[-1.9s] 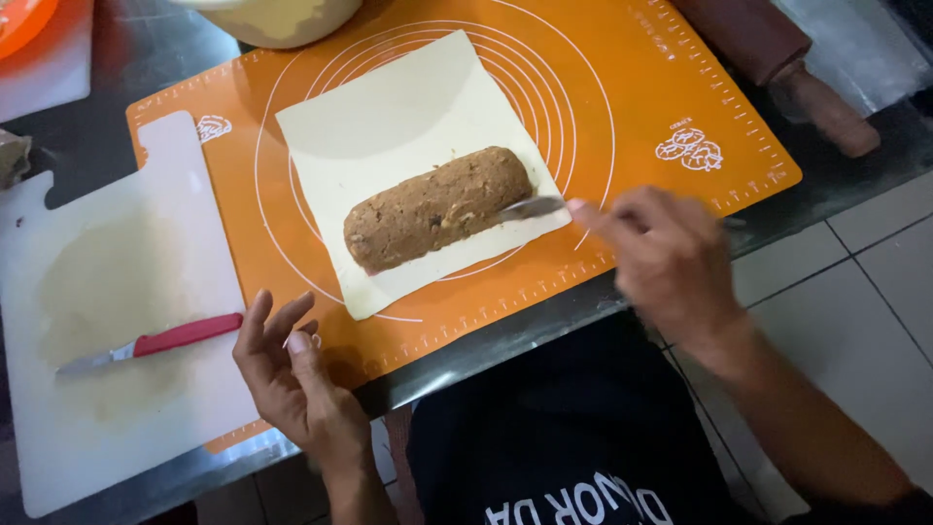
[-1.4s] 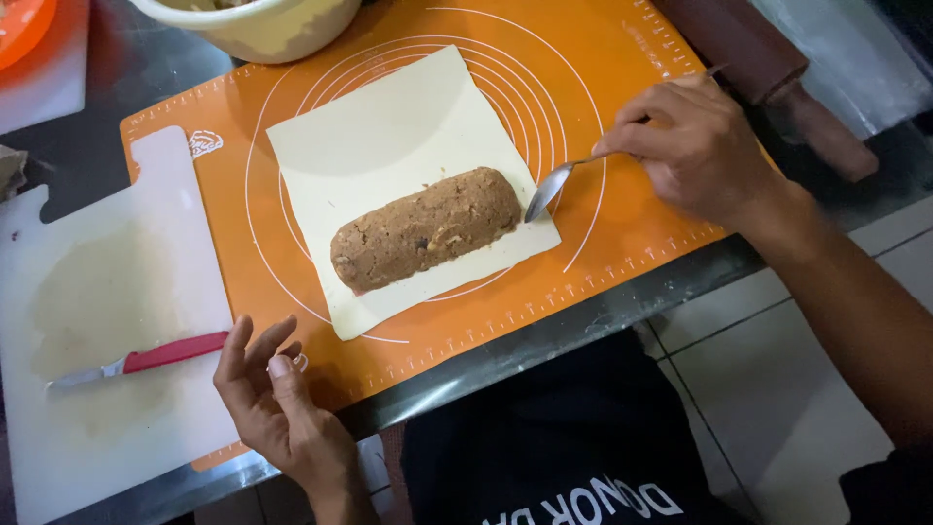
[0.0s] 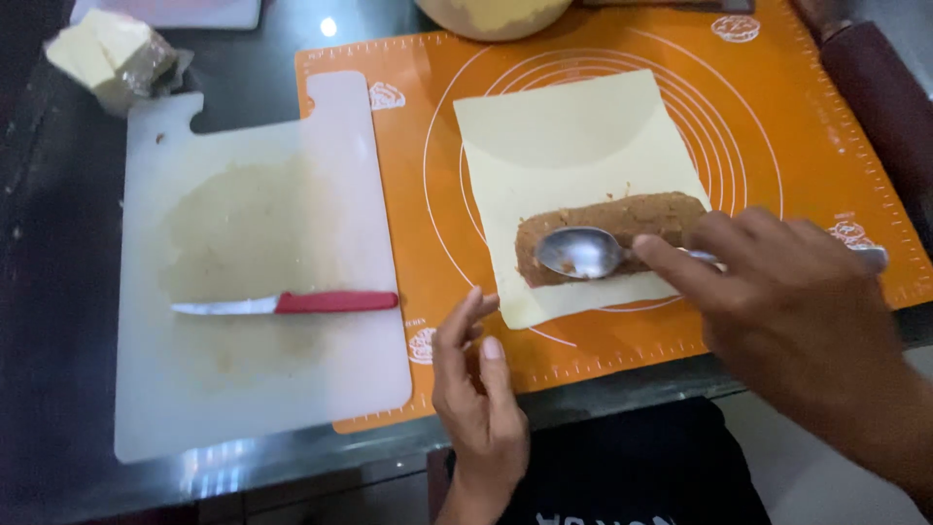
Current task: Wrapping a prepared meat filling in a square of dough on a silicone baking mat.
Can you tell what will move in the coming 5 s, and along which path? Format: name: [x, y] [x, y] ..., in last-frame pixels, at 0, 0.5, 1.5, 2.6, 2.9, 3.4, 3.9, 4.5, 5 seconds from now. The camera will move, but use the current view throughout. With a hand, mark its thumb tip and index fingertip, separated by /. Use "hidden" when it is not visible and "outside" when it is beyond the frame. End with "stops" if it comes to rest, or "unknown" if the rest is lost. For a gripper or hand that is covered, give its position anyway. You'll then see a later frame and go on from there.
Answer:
metal spoon: [624, 254] outside outside outside stops
square sheet of dough: [580, 182] [580, 182] [580, 182] [605, 209] [597, 223] [603, 222] [605, 221] [589, 229] [633, 217]
left hand: [484, 344]/[469, 292] [500, 361]/[487, 310] [444, 95]/[412, 63] [480, 137]/[474, 118] [476, 135]/[470, 130] [494, 130]/[475, 116] [525, 152]/[510, 111] [508, 151]/[502, 114] [622, 401]/[651, 338]
right hand: [721, 281]/[662, 238] outside outside [668, 100]/[665, 94] [664, 104]/[669, 106] [656, 109]/[671, 101] [642, 137]/[644, 110] [644, 137]/[655, 92] [770, 234]/[793, 174]

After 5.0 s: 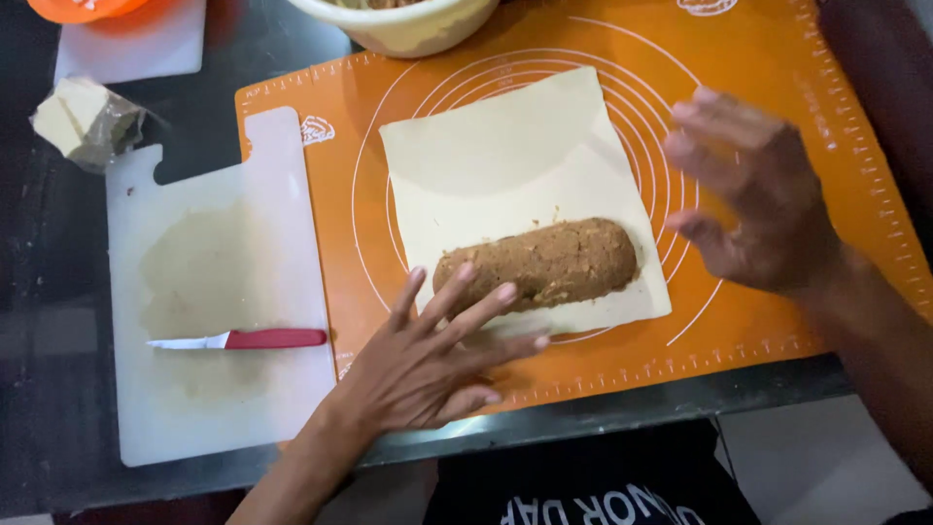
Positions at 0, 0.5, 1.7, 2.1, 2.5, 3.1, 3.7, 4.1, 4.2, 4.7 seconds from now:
left hand: [508, 398]/[538, 336] [521, 380]/[552, 325] [560, 380]/[595, 320] [386, 158]/[364, 116] [395, 129]/[382, 119] [417, 150]/[408, 126] [426, 182]/[434, 107] [423, 156]/[431, 136] [408, 159]/[428, 165] [363, 164]/[410, 159]
right hand: [660, 220]/[673, 152] [682, 200]/[694, 143] [677, 196]/[680, 142] [600, 92]/[600, 63] [567, 77]/[582, 64] [561, 100]/[561, 92] [547, 142]/[535, 100] [580, 108]/[559, 127] [605, 92]/[573, 143] [646, 95]/[581, 124]

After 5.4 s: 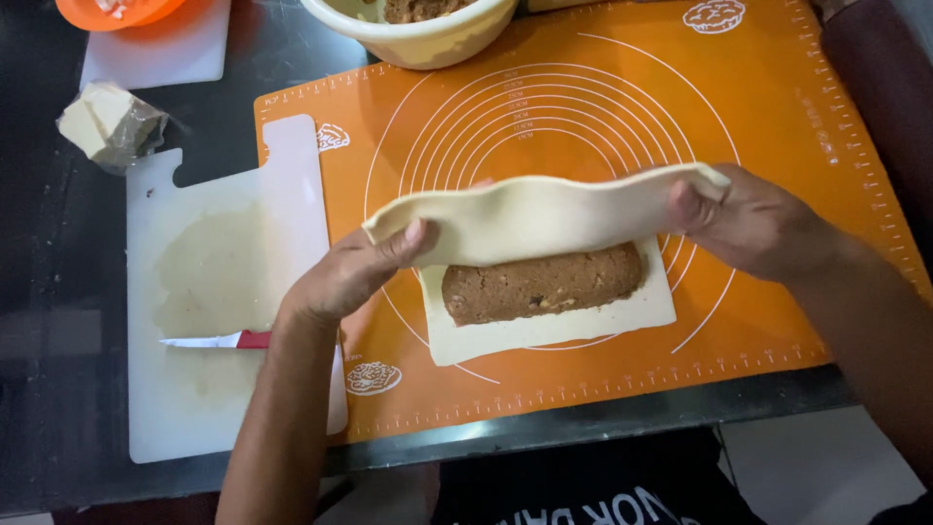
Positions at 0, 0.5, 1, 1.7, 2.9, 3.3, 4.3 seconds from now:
square sheet of dough: [539, 233] [552, 279] [549, 273] [536, 273] [531, 270] [513, 273] [518, 283]
left hand: [416, 226]/[439, 215] [476, 305]/[502, 261] [478, 334]/[493, 313] [455, 338]/[513, 321] [449, 350]/[505, 319] [450, 355]/[506, 322] [426, 371]/[452, 333]
right hand: [682, 194]/[632, 218] [644, 278]/[606, 253] [645, 327]/[610, 299] [659, 320]/[606, 308] [646, 352]/[613, 310] [579, 357]/[522, 314] [584, 359]/[524, 313]

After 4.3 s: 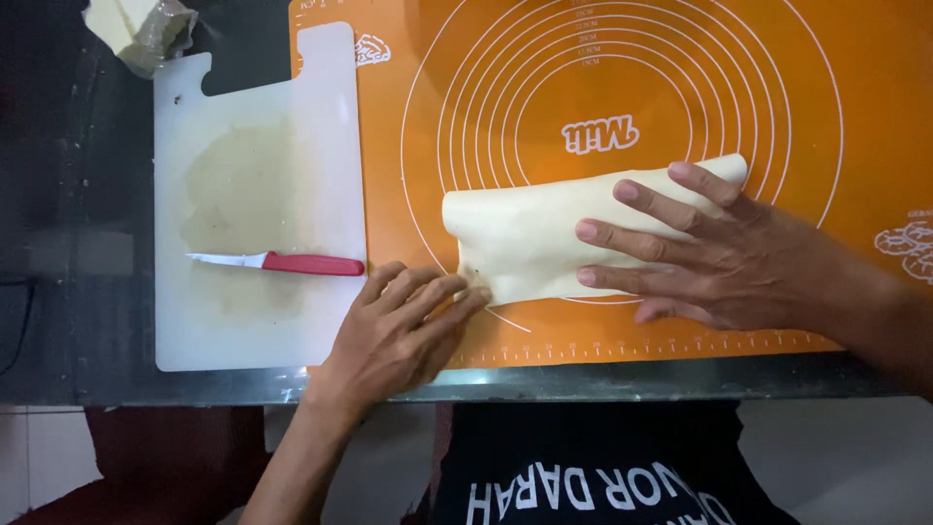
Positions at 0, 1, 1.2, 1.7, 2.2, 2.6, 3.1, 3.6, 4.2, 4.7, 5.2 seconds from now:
square sheet of dough: [566, 238] [561, 238] [554, 240] [566, 232] [569, 230] [573, 232] [569, 232] [587, 227] [597, 233] [583, 237] [567, 230]
left hand: [460, 325]/[491, 287] [512, 324]/[548, 282] [547, 299]/[543, 201] [551, 285]/[535, 162] [559, 290]/[542, 171] [574, 291]/[562, 170] [573, 275]/[557, 167] [600, 272]/[588, 157] [600, 286]/[590, 170] [583, 300]/[562, 164] [562, 279]/[543, 168]
right hand: [634, 324]/[574, 271] [555, 279]/[558, 179] [557, 277]/[555, 179] [579, 292]/[574, 170] [585, 295]/[577, 162] [600, 290]/[587, 162] [562, 287]/[584, 162] [618, 274]/[603, 159] [606, 294]/[608, 151] [595, 303]/[602, 166] [561, 287]/[577, 160]

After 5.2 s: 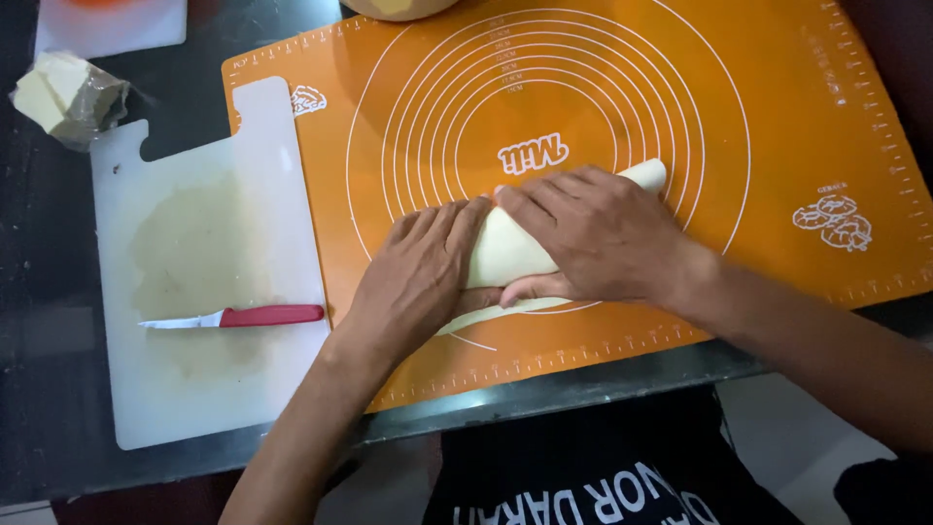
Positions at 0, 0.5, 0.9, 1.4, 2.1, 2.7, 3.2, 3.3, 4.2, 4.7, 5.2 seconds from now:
square sheet of dough: [510, 252] [501, 246] [550, 246] [550, 246] [550, 246] [550, 246] [582, 291] [570, 294] [573, 308] [593, 308] [593, 302]
left hand: [509, 301]/[478, 198] [502, 314]/[474, 186] [510, 355]/[541, 283] [509, 348]/[553, 293] [562, 349]/[610, 282] [598, 353]/[636, 280] [589, 279]/[610, 211] [577, 261]/[577, 187] [573, 269]/[582, 227] [638, 276]/[653, 246] [633, 275]/[649, 225]
right hand: [508, 309]/[508, 188] [506, 297]/[501, 181] [639, 297]/[624, 233] [633, 334]/[609, 283] [705, 305]/[706, 247] [667, 301]/[680, 247] [638, 296]/[657, 266] [637, 300]/[656, 277] [654, 285]/[671, 278] [671, 312]/[690, 277] [670, 262]/[661, 223]

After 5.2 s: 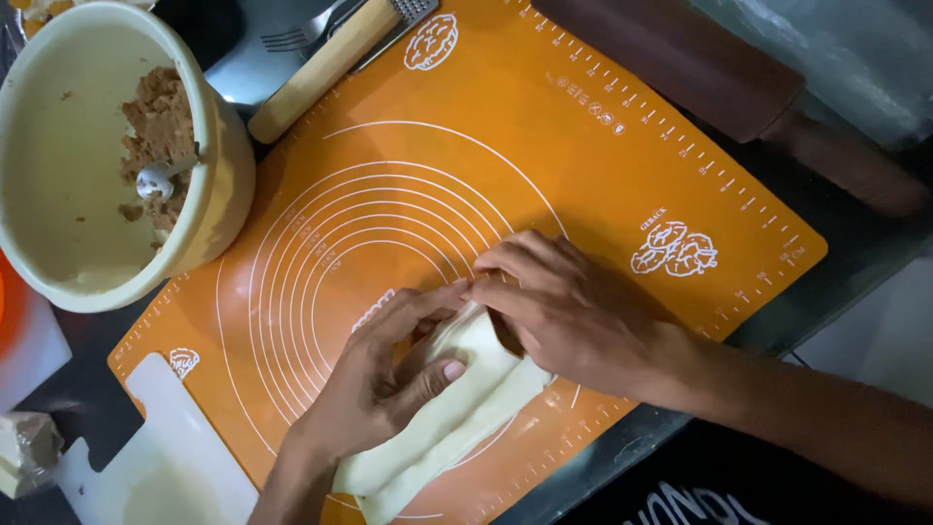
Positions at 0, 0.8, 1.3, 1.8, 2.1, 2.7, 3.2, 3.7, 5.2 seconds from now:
square sheet of dough: [449, 408] [439, 411] [445, 426] [414, 417] [415, 419] [412, 420] [415, 422] [420, 424] [410, 428]
left hand: [467, 366]/[465, 294] [467, 359]/[491, 310] [494, 382]/[500, 290] [502, 373]/[500, 277] [504, 374]/[500, 279] [495, 366]/[496, 277] [504, 366]/[503, 285] [476, 327]/[494, 304] [473, 326]/[477, 303]
right hand: [507, 316]/[473, 288] [524, 364]/[522, 333] [514, 366]/[519, 341] [540, 373]/[534, 338] [551, 458]/[521, 393] [535, 422]/[510, 356] [536, 403]/[513, 347] [517, 368]/[515, 337] [504, 360]/[517, 351]

